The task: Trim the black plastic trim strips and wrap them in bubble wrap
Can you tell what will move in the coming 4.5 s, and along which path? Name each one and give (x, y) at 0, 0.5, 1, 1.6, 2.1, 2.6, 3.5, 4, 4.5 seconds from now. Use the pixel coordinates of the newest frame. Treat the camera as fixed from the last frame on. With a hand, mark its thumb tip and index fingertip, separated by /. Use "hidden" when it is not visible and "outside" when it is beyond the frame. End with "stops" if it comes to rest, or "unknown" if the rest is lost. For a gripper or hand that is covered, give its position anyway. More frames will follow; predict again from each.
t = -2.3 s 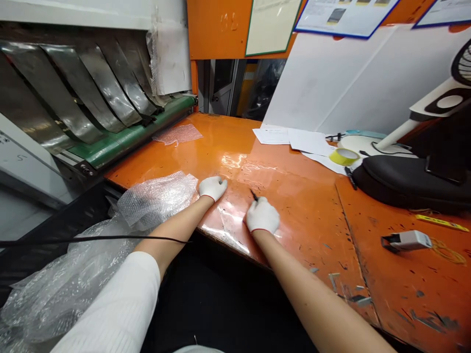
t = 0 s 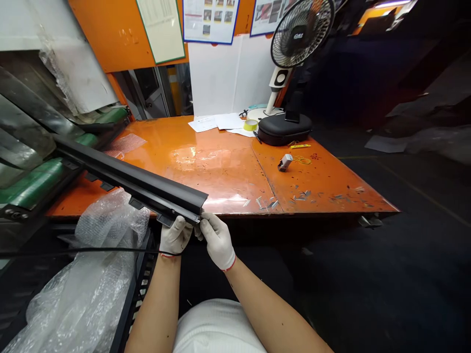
long black plastic trim strip: (110, 172) (119, 169) (129, 169) (133, 169) (129, 174) (216, 191) (211, 191) stops
slim trimming knife: (202, 218) (212, 219) (224, 220) (238, 225) (241, 225) (375, 227) (266, 231) (264, 230) (256, 234)
left hand: (183, 217)/(190, 208) (194, 217)/(198, 207) (205, 215)/(199, 207) (210, 213)/(203, 206) (222, 222)/(217, 216) (181, 188)/(180, 179) (207, 197)/(204, 195) stops
right hand: (202, 219)/(194, 224) (213, 223)/(202, 222) (224, 222)/(216, 229) (223, 225)/(231, 229) (230, 218)/(227, 211) (337, 222)/(363, 232) (255, 215)/(252, 217) (253, 216)/(250, 220) (243, 214)/(239, 219)

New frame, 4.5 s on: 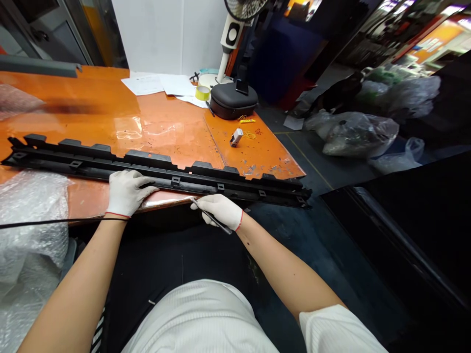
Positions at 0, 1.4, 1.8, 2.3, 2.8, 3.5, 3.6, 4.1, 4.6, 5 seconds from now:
long black plastic trim strip: (159, 176) (187, 179) (186, 180) (187, 179) (197, 180) hidden hidden hidden (236, 178) (236, 179)
slim trimming knife: (212, 217) (222, 216) (222, 216) (224, 209) (218, 194) (243, 194) (232, 207) (214, 200) (208, 188) (207, 187)
right hand: (199, 199)/(195, 204) (212, 201)/(210, 206) (210, 200)/(207, 205) (211, 202)/(205, 207) (212, 196)/(216, 191) (242, 187)/(233, 195) (226, 191)/(221, 197) (200, 193)/(198, 200) (210, 191)/(204, 181) (208, 189)/(202, 182)

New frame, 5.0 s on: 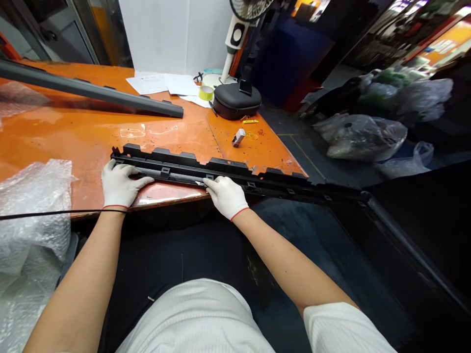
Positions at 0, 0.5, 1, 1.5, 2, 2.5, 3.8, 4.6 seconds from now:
slim trimming knife: (208, 186) (207, 186) (208, 187) (208, 186) (207, 187) (206, 186) (202, 188) (218, 181)
left hand: (153, 176)/(142, 176) (153, 176)/(143, 176) (153, 177)/(144, 176) (153, 177)/(143, 176) (153, 177)/(144, 177) (153, 177)/(143, 177) (152, 179)/(140, 177) (143, 171)/(136, 175)
right hand: (208, 188)/(203, 180) (208, 188)/(202, 181) (211, 189)/(204, 181) (209, 188)/(203, 181) (208, 189)/(201, 182) (207, 189)/(200, 181) (197, 188)/(195, 182) (215, 181)/(214, 180)

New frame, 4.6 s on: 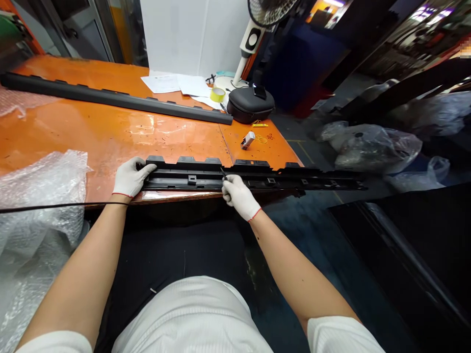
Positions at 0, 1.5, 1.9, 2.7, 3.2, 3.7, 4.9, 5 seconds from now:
long black plastic trim strip: (250, 176) (248, 178) (248, 176) (249, 177) (248, 177) (248, 178) (240, 180) (239, 180)
slim trimming knife: (226, 181) (210, 202) (208, 189) (207, 190) (206, 191) (203, 185) (155, 206) (155, 206)
left hand: (154, 166)/(146, 170) (154, 166)/(146, 171) (155, 166)/(147, 170) (155, 166)/(147, 171) (154, 166)/(147, 170) (154, 166)/(148, 171) (154, 173)/(156, 170) (155, 173)/(156, 170)
right hand: (223, 181)/(222, 180) (204, 197)/(201, 201) (210, 194)/(203, 184) (208, 193)/(203, 186) (207, 193)/(202, 186) (198, 187)/(198, 186) (144, 200)/(141, 204) (143, 200)/(141, 204)

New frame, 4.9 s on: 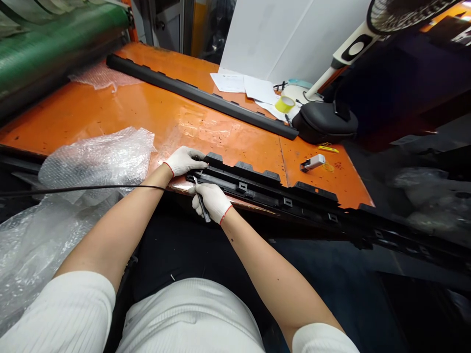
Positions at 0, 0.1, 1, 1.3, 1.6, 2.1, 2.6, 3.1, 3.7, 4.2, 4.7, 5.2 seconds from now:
long black plastic trim strip: (305, 204) (305, 204) (312, 205) (322, 206) (325, 207) (291, 188) (179, 138) (161, 131) (169, 132) stops
slim trimming knife: (201, 199) (201, 199) (234, 187) (235, 186) (233, 183) (263, 212) (249, 231) (282, 210) (274, 196) stops
left hand: (208, 167)/(208, 164) (208, 167)/(208, 164) (202, 157)/(202, 151) (190, 171)/(189, 169) (194, 170)/(193, 174) (172, 141)/(176, 140) (213, 162)/(212, 162) (221, 172)/(219, 147) (226, 183)/(230, 159) stops
right hand: (192, 189)/(189, 193) (191, 189)/(189, 192) (225, 190)/(228, 188) (229, 187)/(228, 189) (229, 186)/(227, 188) (252, 211)/(248, 208) (250, 235)/(236, 222) (282, 211)/(273, 202) (274, 198)/(267, 190) (272, 194)/(266, 189) stops

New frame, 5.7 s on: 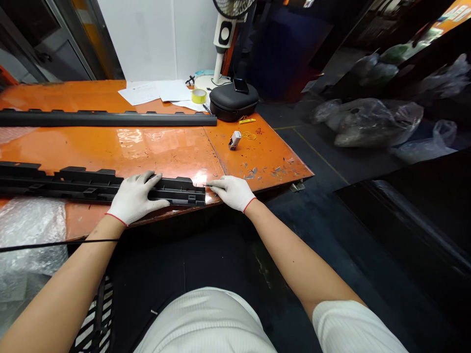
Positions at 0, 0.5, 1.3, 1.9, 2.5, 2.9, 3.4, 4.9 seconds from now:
long black plastic trim strip: (102, 120) (102, 120) (113, 115) (126, 143) (105, 146) (87, 148) (97, 150) (99, 152)
slim trimming knife: (212, 186) (214, 182) (233, 176) (233, 175) (229, 176) (225, 169) stops
left hand: (166, 199)/(161, 176) (166, 200)/(160, 175) (162, 136)/(153, 116) (165, 167)/(162, 147) (166, 155)/(169, 150) (167, 170)/(167, 159) (173, 169)/(169, 160) (172, 167)/(170, 160)
right hand: (211, 187)/(206, 184) (206, 181)/(205, 186) (234, 177)/(233, 179) (234, 176)/(231, 172) (226, 176)/(224, 172) (223, 170)/(218, 167) (221, 165)/(218, 164) (220, 167)/(218, 167)

